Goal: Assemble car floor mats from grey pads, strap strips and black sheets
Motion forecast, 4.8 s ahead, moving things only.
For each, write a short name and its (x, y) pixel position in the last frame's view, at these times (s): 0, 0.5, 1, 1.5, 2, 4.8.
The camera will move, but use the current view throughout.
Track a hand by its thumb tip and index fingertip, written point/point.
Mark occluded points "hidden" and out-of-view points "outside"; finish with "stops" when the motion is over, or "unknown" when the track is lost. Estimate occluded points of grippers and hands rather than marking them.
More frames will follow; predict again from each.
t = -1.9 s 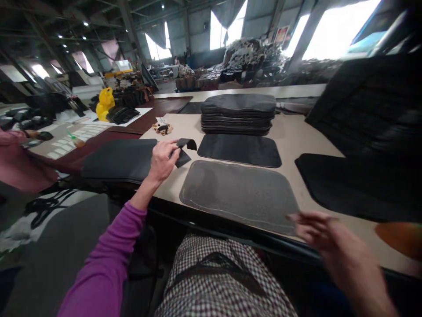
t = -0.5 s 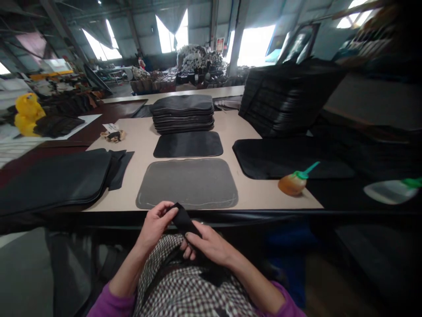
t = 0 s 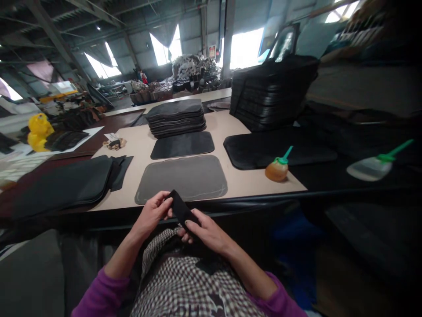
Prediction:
black strap strip: (191, 225) (196, 204) (201, 184) (201, 179) (200, 176) (198, 175)
left hand: (175, 198)/(176, 198) (186, 177)/(184, 180) (196, 160)/(196, 161) (197, 159)/(196, 159) (198, 158)/(198, 161) (119, 160)/(126, 160)
right hand: (185, 221)/(183, 221) (201, 210)/(197, 217) (204, 192)/(205, 206) (203, 186)/(205, 202) (202, 186)/(201, 200) (158, 185)/(157, 163)

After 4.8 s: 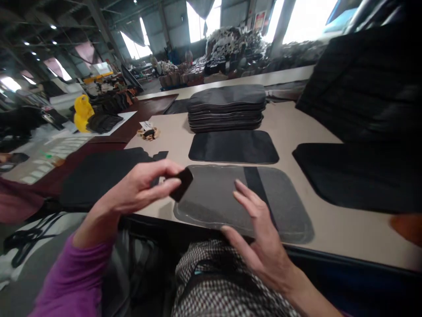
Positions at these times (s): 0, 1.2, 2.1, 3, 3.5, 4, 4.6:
black strap strip: (181, 184) (210, 183) (204, 190) (211, 191) (246, 199) stops
black printed fabric sheet: (363, 176) (363, 176) (363, 176) (363, 176) (363, 176) (363, 176) (402, 178)
amber glue bottle with green nozzle: (407, 228) (407, 228) (407, 228) (407, 228) (407, 228) outside outside
left hand: (176, 183)/(183, 181) (208, 167)/(206, 167) (208, 169)/(209, 171) (209, 173)/(208, 170) (206, 164)/(202, 163) (255, 174)/(254, 171) (329, 177)/(326, 175)
right hand: (228, 229)/(234, 196) (210, 212)/(211, 213) (208, 216)/(211, 217) (205, 235)/(202, 222) (326, 253)/(321, 276) (406, 227)/outside outside

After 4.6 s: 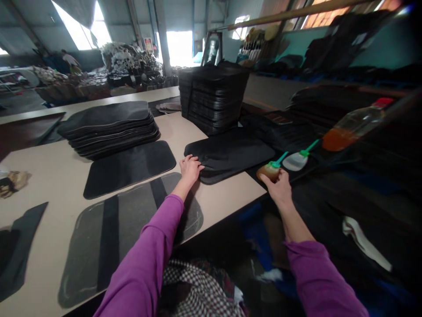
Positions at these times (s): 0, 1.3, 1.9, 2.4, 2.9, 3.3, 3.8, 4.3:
black printed fabric sheet: (228, 154) (214, 174) (199, 195) (198, 200) (158, 201) (125, 219) (145, 217) (144, 217)
left hand: (203, 166)/(202, 165) (196, 192)/(199, 186) (180, 195)/(175, 184) (176, 208)/(172, 196) unknown
right hand: (260, 176)/(276, 169) (212, 191)/(203, 187) (250, 200)/(248, 201) (241, 192)/(243, 194) (236, 194)/(242, 174) (190, 201)/(187, 176) (182, 198)/(181, 192) (184, 203)/(183, 195)

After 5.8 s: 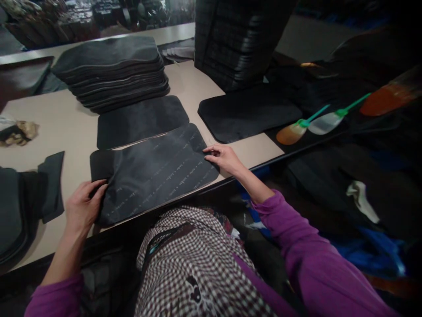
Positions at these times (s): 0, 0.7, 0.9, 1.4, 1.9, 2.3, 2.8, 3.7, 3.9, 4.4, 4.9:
left hand: (106, 187)/(108, 181) (104, 190)/(106, 183) (105, 189)/(105, 184) (104, 188)/(100, 176) (106, 189)/(96, 174) (107, 189)/(99, 175) (101, 190)/(95, 178) (139, 179)/(137, 162) (138, 178)/(135, 162) (121, 165)/(113, 155) (140, 194)/(130, 177)
right hand: (205, 157)/(203, 153) (204, 158)/(202, 154) (204, 158)/(202, 155) (210, 165)/(199, 163) (207, 166)/(200, 163) (207, 166)/(201, 163) (211, 169)/(197, 163) (171, 163)/(168, 147) (175, 154)/(176, 138) (182, 147)/(186, 133) (182, 175)/(185, 157)

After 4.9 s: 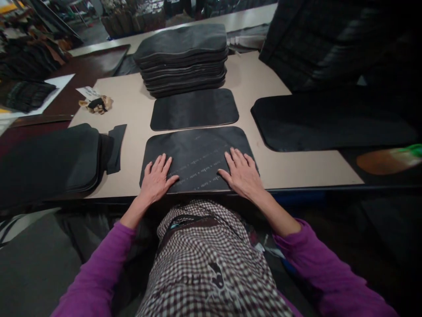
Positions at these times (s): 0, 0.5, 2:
left hand: (177, 176)/(171, 159) (168, 194)/(170, 177) (166, 195)/(168, 192)
right hand: (220, 170)/(226, 153) (225, 186)/(222, 172) (229, 190)/(223, 186)

